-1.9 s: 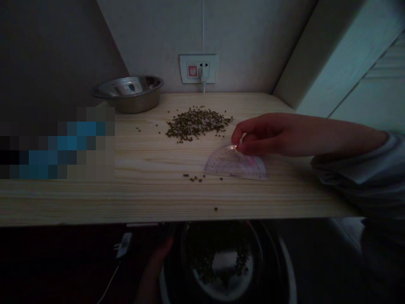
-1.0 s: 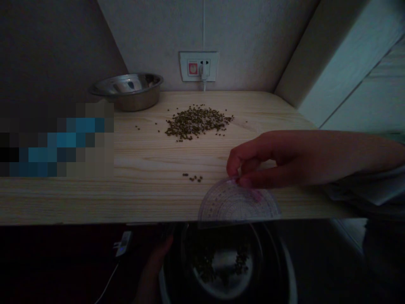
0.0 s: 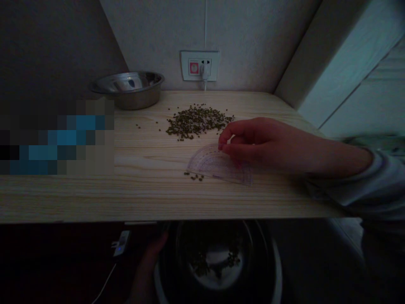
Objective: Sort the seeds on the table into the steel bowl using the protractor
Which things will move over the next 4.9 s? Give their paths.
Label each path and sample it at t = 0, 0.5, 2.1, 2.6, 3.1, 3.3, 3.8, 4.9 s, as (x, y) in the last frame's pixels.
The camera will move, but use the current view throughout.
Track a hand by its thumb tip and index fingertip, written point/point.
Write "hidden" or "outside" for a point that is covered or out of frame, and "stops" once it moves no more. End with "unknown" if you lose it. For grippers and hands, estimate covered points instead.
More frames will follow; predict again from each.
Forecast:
clear plastic protractor: (220, 165) (200, 186) (261, 122) (205, 90) (205, 116) (203, 118) (195, 129) (197, 143)
large steel bowl: (217, 262) (202, 261) hidden hidden hidden (220, 259) (210, 257) (213, 259)
pile of green seeds: (197, 121) (197, 121) (197, 121) (197, 121) (196, 110) stops
left hand: (161, 237)/(166, 221) (141, 246)/(144, 233) unknown
right hand: (227, 151)/(224, 155) (208, 172)/(198, 172) (268, 107)/(266, 115) (224, 88)/(213, 80) (214, 121)/(203, 117) (212, 124)/(202, 121) (213, 132)/(201, 128) (214, 144)/(202, 139)

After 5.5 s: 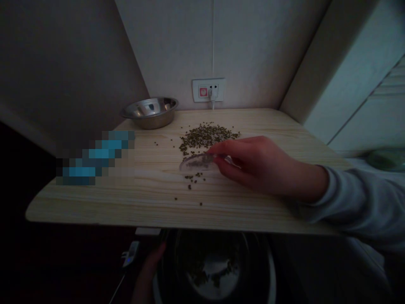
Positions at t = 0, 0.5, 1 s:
clear plastic protractor: (204, 163) (205, 171) (255, 208)
left hand: (156, 253)/(161, 239) (168, 249)/(169, 240) unknown
right hand: (222, 164)/(208, 156) (222, 167)/(211, 163) (262, 196)/(265, 199)

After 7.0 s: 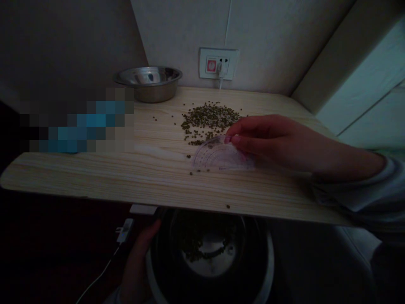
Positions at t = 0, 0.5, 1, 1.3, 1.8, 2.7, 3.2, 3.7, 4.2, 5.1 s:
clear plastic protractor: (223, 156) (228, 158) (224, 153) (228, 160) (232, 185) (224, 160) (216, 156) (217, 144) (217, 152) (217, 154)
right hand: (235, 142)/(226, 147) (236, 145)/(229, 149) (235, 139)/(228, 144) (234, 146)/(230, 152) (241, 170)/(236, 177) (236, 146)/(232, 152) (232, 143)/(220, 145) (230, 133)/(218, 133) (230, 138)/(218, 139) (230, 141)/(220, 145)

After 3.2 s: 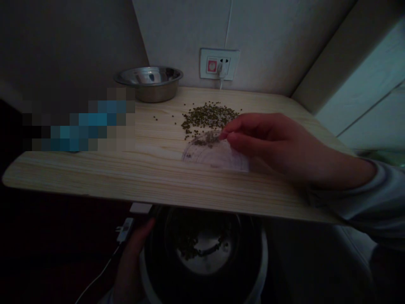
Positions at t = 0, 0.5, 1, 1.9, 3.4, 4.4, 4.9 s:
clear plastic protractor: (215, 155) (217, 143) (217, 151) (217, 153) (226, 130) (219, 148) (235, 155)
right hand: (231, 141)/(220, 144) (229, 132)/(218, 132) (229, 137)/(218, 139) (229, 140)/(220, 144) (240, 120)/(233, 125) (233, 135)/(226, 140) (246, 146)/(244, 152)

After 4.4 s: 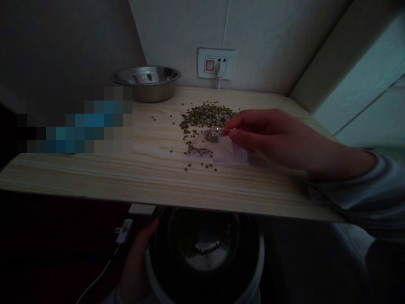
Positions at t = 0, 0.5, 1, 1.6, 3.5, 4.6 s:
clear plastic protractor: (217, 149) (233, 156) (232, 184) (231, 158) (212, 163) (207, 162)
large steel bowl: (205, 254) (210, 254) (212, 253) (210, 254) (196, 255) (194, 254)
left hand: (162, 222)/(163, 218) (167, 221)/(169, 218) (170, 219)/(172, 212) (167, 220)/(171, 219) (149, 223)/(144, 220) (143, 231)/(133, 225)
right hand: (231, 136)/(224, 140) (244, 146)/(243, 152) (246, 172)/(246, 181) (240, 148)/(240, 154) (226, 149)/(220, 153) (219, 150)/(218, 156)

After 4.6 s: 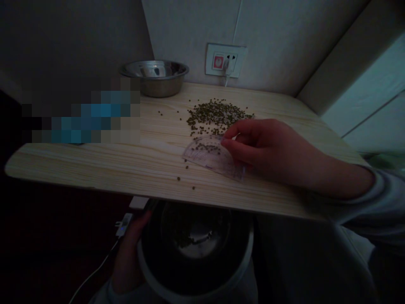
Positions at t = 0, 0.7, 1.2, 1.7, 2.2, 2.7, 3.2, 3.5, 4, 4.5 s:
clear plastic protractor: (215, 158) (204, 178) (202, 168) (208, 134) (209, 127) (200, 145) (187, 150) (199, 162) (222, 142) (233, 170)
large steel bowl: (196, 246) (183, 245) (182, 247) (175, 242) (183, 247) (186, 245) (187, 246) (187, 247) (198, 249) (208, 251)
left hand: (147, 222)/(139, 215) (133, 216)/(135, 212) (134, 215)/(135, 215) (120, 214)/(127, 208) (139, 212)/(144, 209) (142, 217)/(142, 212) (144, 213)/(147, 212) (142, 211)/(145, 210) unknown
right hand: (227, 146)/(226, 152) (219, 164)/(212, 169) (217, 152)/(207, 157) (223, 120)/(216, 128) (216, 114)/(214, 123) (211, 128)/(201, 135) (202, 141)/(189, 140) (223, 154)/(207, 155) (252, 134)/(237, 136) (245, 157)/(240, 163)

